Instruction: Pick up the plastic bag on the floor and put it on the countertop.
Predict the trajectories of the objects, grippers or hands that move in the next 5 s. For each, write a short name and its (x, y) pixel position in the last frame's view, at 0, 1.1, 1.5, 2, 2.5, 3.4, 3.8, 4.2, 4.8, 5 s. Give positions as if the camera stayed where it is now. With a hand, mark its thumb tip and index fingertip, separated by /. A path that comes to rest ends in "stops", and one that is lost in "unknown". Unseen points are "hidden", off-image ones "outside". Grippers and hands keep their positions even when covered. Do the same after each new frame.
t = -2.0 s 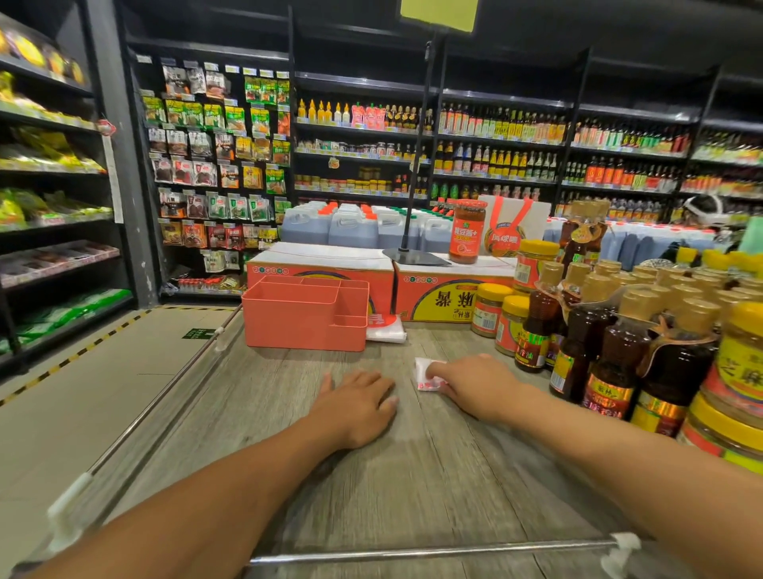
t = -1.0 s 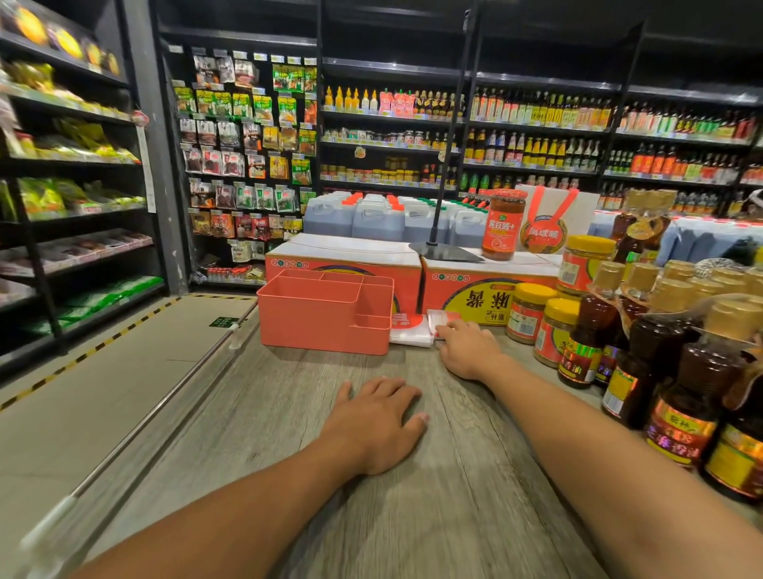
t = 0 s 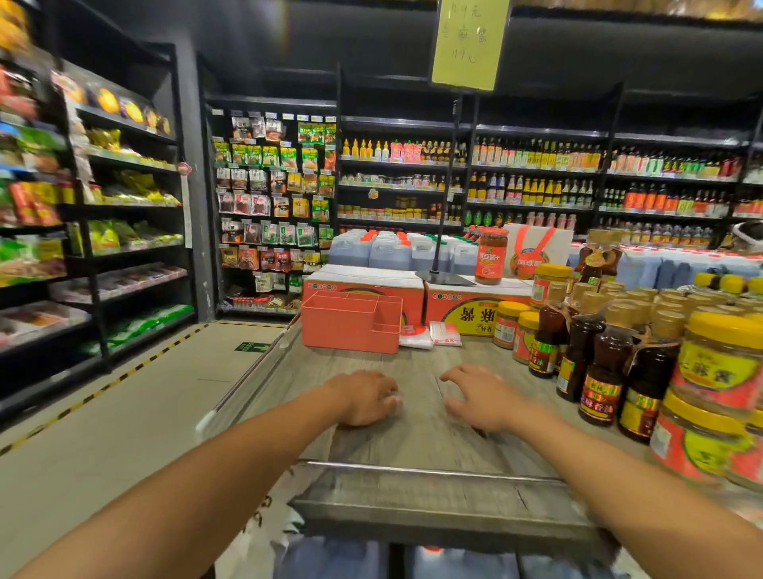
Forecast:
left hand: (399, 397)/(392, 388) (244, 320)/(244, 306) (59, 269)/(57, 257) outside outside outside outside outside outside outside
right hand: (444, 397)/(441, 374) (306, 316)/(306, 303) (196, 258)/(197, 252) outside outside outside outside outside outside outside

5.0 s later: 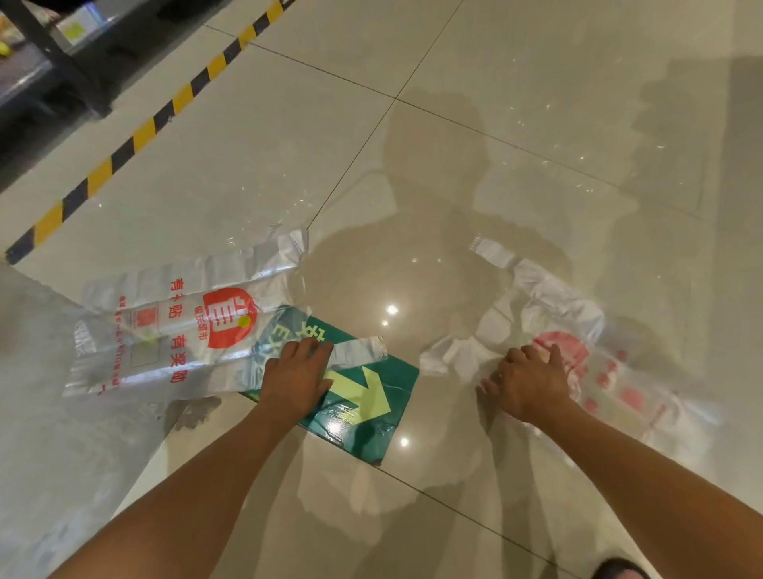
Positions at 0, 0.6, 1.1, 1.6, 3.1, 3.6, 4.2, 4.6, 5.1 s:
clear plastic bag with red logo: (197, 325) (210, 311) (179, 301) hidden hidden hidden hidden hidden hidden
clear plastic bag with red logo: (596, 382) (588, 361) (642, 371) hidden hidden hidden hidden hidden hidden
left hand: (326, 391)/(324, 352) (308, 397)/(321, 352) (294, 266)/(295, 289) unknown
right hand: (487, 381)/(501, 373) (455, 373)/(454, 368) (572, 249)/(566, 276) unknown

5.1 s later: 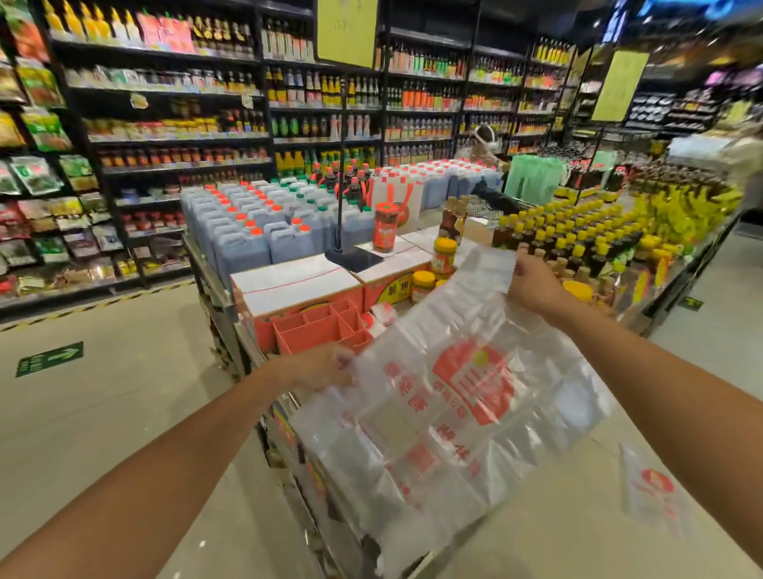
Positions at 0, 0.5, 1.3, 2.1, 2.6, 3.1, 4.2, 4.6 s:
clear plastic bag with red logo: (441, 412) (420, 386) (418, 398) (411, 395) hidden hidden hidden hidden
clear plastic bag with red logo: (453, 406) (428, 377) (423, 383) (396, 373) (396, 373) hidden hidden hidden
left hand: (357, 380)/(356, 380) (354, 368)/(361, 361) (352, 374)/(361, 358) (304, 387)/(310, 370) outside unknown
right hand: (493, 278)/(486, 266) (464, 317)/(464, 317) (442, 332)/(451, 337) (391, 323)/(393, 334) (108, 428)/(110, 391) unknown

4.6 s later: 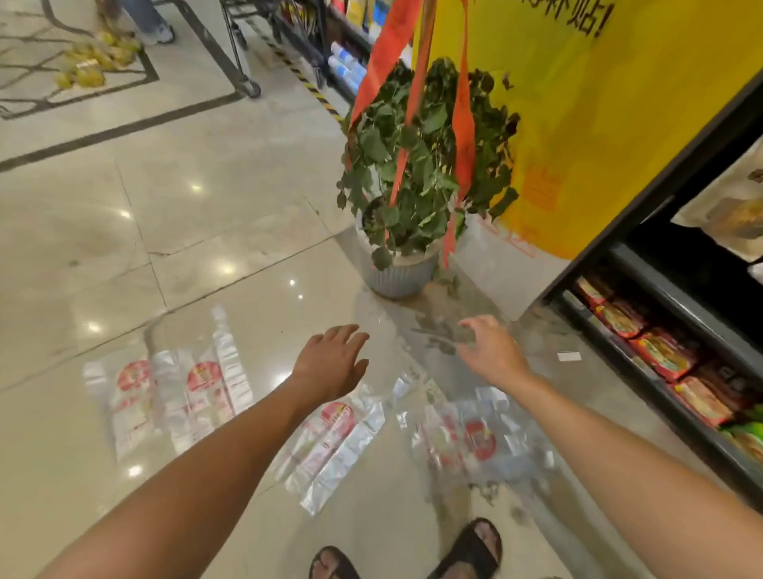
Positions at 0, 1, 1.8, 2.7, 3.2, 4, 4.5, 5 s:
clear plastic bag with red logo: (328, 444) (317, 426) (307, 425) (314, 428) (344, 420) (634, 303) outside outside
clear plastic bag with red logo: (471, 442) (466, 451) (503, 448) (505, 445) (488, 454) (659, 367) outside outside
left hand: (366, 359)/(365, 332) (372, 422)/(373, 413) (366, 424)/(363, 418) (380, 411)/(374, 411) (394, 392)/(387, 400) (623, 238)/(630, 208) outside unknown
right hand: (459, 345)/(460, 326) (436, 431)/(441, 413) (455, 432)/(464, 443) (448, 409)/(449, 410) (488, 397)/(487, 404) outside outside unknown

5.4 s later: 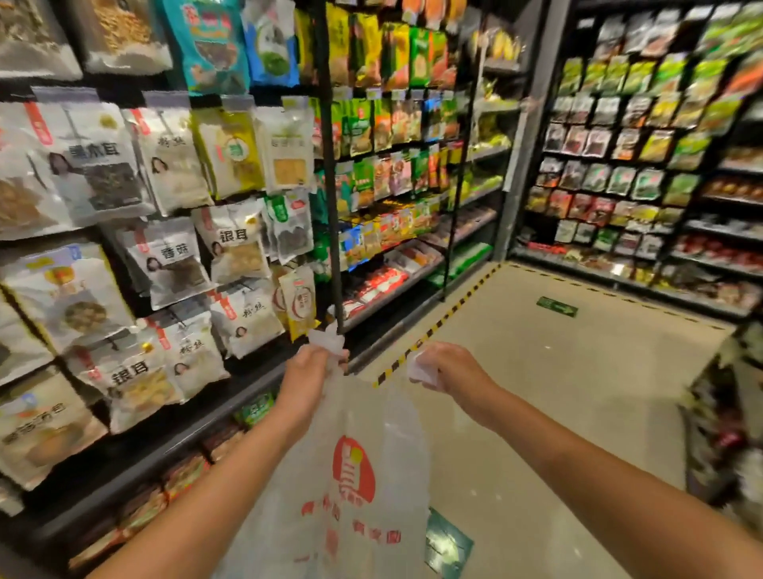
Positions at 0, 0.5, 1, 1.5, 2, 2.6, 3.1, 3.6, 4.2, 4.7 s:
clear plastic bag with red logo: (292, 501) (572, 502) outside outside outside outside outside outside outside outside
clear plastic bag with red logo: (358, 489) (622, 520) outside outside outside outside outside outside outside outside
left hand: (337, 351)/(346, 350) (645, 386)/(672, 394) outside outside outside outside outside outside outside outside
right hand: (413, 362)/(413, 364) (705, 407)/(704, 414) outside outside outside outside outside outside outside outside

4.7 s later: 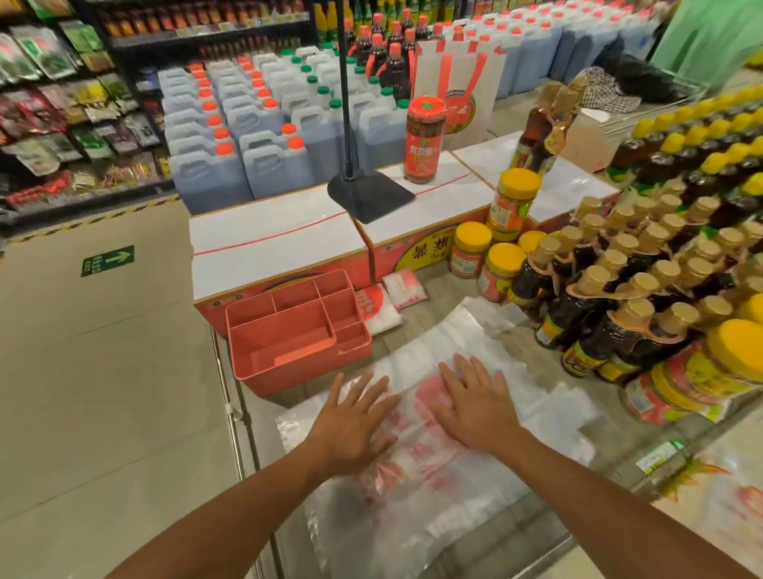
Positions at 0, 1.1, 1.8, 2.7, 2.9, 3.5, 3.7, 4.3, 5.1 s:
left hand: (398, 435)/(398, 394) (379, 486)/(398, 408) outside unknown
right hand: (435, 400)/(444, 362) (478, 463)/(510, 407) unknown

